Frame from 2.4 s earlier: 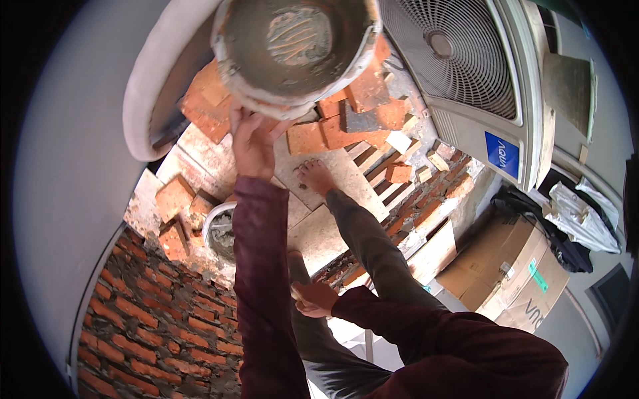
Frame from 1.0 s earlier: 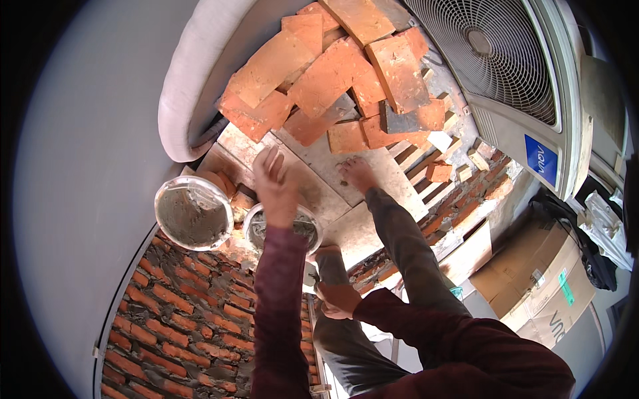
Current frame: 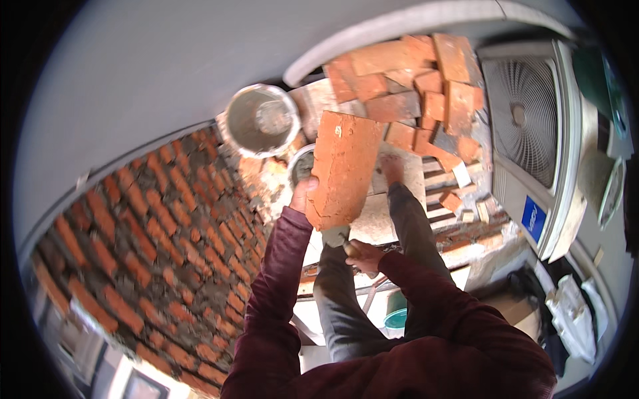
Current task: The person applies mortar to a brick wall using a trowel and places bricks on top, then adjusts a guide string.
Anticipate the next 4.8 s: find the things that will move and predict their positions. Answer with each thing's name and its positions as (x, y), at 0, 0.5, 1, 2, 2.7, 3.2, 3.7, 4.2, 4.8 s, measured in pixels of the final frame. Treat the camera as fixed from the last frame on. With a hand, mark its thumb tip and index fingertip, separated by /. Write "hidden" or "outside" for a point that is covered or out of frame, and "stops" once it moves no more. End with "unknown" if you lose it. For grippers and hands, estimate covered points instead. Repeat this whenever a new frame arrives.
orange clay brick: (342, 170) outside (89, 348) (94, 323) (92, 329) stops
wooden-handled trowel: (339, 239) (360, 183) (224, 254) (145, 310) hidden (61, 326) hidden hidden hidden
left hand: (316, 181)/(340, 166) outside (100, 355)/(82, 340) (106, 328)/(85, 310) (111, 339)/(88, 317) (111, 340)/(89, 319) (115, 346)/(91, 322) (116, 347)/(92, 322) (115, 340)/(91, 317)
right hand: (348, 262)/(351, 250) (400, 220)/(386, 196) (279, 296)/(273, 273) (192, 356)/(187, 327) unknown

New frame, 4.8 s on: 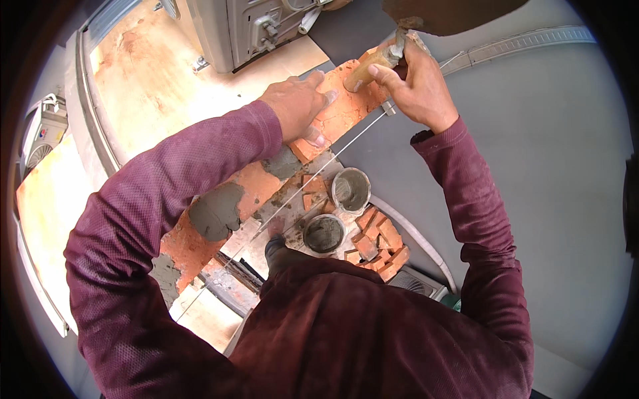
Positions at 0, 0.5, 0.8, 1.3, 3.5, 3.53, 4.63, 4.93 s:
orange clay brick: (337, 108) (321, 115) stops
wooden-handled trowel: (409, 25) (484, 142) (363, 208) (127, 332) hidden hidden hidden hidden
thin white guide string: (292, 199) (292, 199) (259, 395) (147, 288) (198, 344) (192, 344) (137, 353) (149, 354)
left hand: (313, 143)/(331, 96) (341, 192)/(278, 168) outside (137, 364)/(133, 359) (210, 369)/(201, 360) (200, 368)/(189, 359) (141, 385)/(140, 375) (143, 368)/(143, 362)
right hand: (376, 64)/(387, 56) (445, 170)/(447, 162) (359, 243)/(368, 239) (192, 330)/(184, 322) (299, 270)/(296, 269) (285, 276)/(281, 275) (151, 366)/(147, 365) (157, 374)/(157, 376)

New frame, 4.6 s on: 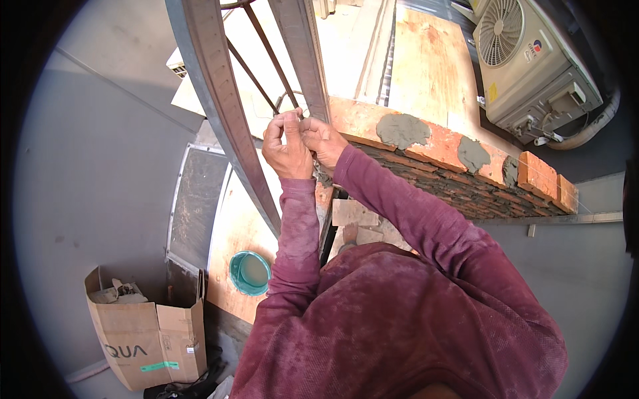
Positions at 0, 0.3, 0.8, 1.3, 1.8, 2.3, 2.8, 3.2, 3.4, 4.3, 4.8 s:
long aluminium straightedge bar: (226, 115) (226, 115) (226, 115) (226, 115) (226, 115) (226, 115) (235, 170) (182, 297) (178, 314) (274, 236) (290, 212)
thin white guide string: (304, 117) (310, 132) (306, 127) (317, 143) (342, 102) (337, 106) (330, 100) (339, 90) (333, 94) (335, 94) (338, 101)
left hand: (292, 113)/(297, 115) (288, 124)/(295, 125) (292, 136)/(300, 121) (312, 126)/(315, 117) (299, 133)/(308, 131) (323, 158)/(314, 149) (278, 159)/(261, 146) (124, 245)/(128, 244) (122, 262)/(125, 262) (282, 266)/(278, 258) (298, 227)/(292, 221)
right hand: (296, 134)/(288, 131) (321, 134)/(308, 137) (311, 150)/(305, 141) (324, 155)/(318, 148) (337, 97)/(349, 85) (332, 110)/(337, 94) (324, 105)/(349, 100) (328, 96)/(348, 93) (324, 97)/(342, 92) (325, 99)/(343, 97) (332, 103)/(360, 102)

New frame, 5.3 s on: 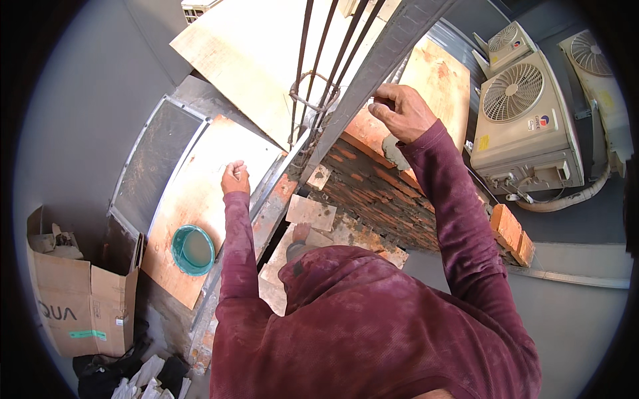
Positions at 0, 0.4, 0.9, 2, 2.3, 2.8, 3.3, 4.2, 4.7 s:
thin white guide string: (372, 104) (343, 98) (333, 85) (341, 108) (339, 107) (335, 102) (333, 105) (365, 105) (350, 91)
left hand: (244, 168)/(242, 163) (318, 107)/(306, 96) (314, 68)/(305, 56) (329, 106)/(321, 100) (334, 107)/(319, 104) (333, 102)/(320, 97) (332, 107)/(317, 93) (323, 98)/(318, 94) (314, 87)/(314, 88)
right hand: (375, 104)/(366, 92) (353, 107)/(344, 99) (346, 106)/(340, 93) (345, 110)/(348, 102) (348, 110)/(353, 103) (346, 113)/(353, 99) (342, 115)/(351, 103) (391, 122)/(395, 114) (375, 96)/(369, 94)

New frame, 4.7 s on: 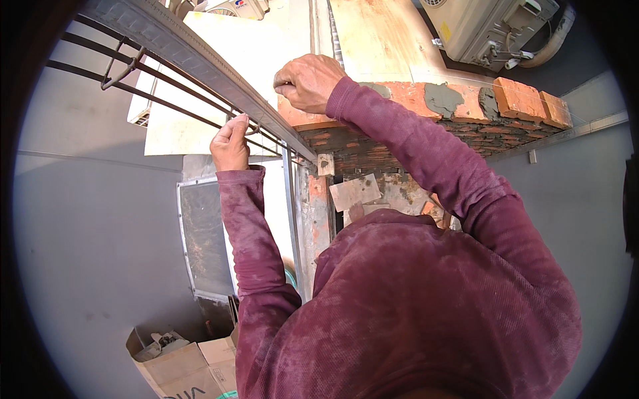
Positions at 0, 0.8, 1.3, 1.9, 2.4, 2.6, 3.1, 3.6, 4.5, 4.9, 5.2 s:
thin white guide string: (268, 98) (263, 114) (263, 123) (355, 104) (355, 105) (358, 104) (355, 105) (277, 125) (272, 101) (273, 115) (261, 125)
left hand: (242, 118)/(245, 116) (240, 125)/(241, 117) (250, 119)/(237, 114) (271, 119)/(253, 115) (279, 117)/(267, 112) (285, 117)/(275, 111) (260, 124)/(261, 117) (246, 122)/(251, 115) (243, 123)/(245, 119) (233, 129)/(241, 131) (241, 138)/(249, 137)
right hand: (282, 87)/(282, 88) (277, 115)/(288, 110) (286, 133)/(276, 122) (279, 156)/(281, 151) (262, 153)/(274, 155) (258, 155)/(268, 157) (266, 158)/(267, 146) (289, 131)/(285, 121) (280, 111)/(278, 115) (280, 109)/(280, 119) (270, 115)/(284, 124)

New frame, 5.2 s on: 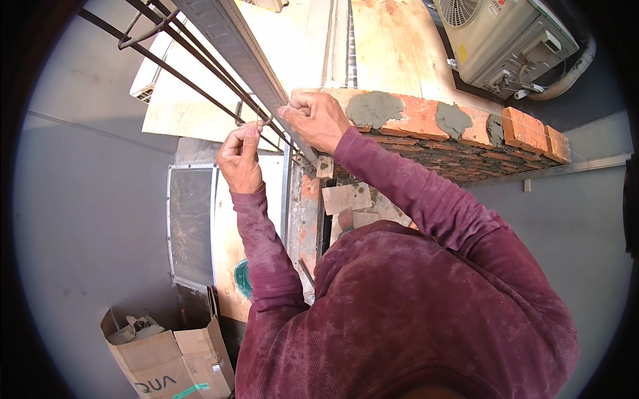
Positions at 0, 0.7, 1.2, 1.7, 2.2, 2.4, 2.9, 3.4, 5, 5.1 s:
thin white guide string: (273, 118) (442, 107) (442, 109) (407, 99) (413, 104) (412, 103) (410, 96) (413, 100) (296, 120) (299, 104)
left hand: (250, 128)/(258, 129) (262, 143)/(261, 132) (255, 112)/(242, 103) (268, 116)/(251, 104) (262, 116)/(260, 108) (268, 114)/(269, 112) (272, 116)/(258, 103) (282, 104)/(263, 96) (295, 97)/(261, 91) (296, 97)/(264, 90)
right hand: (284, 109)/(296, 121) (269, 120)/(280, 125) (274, 119)/(282, 133) (273, 121)/(274, 133) (281, 122)/(278, 139) (286, 127)/(282, 135) (290, 136)/(283, 140) (284, 134)/(277, 134) (307, 107)/(313, 108) (319, 103)/(319, 100)

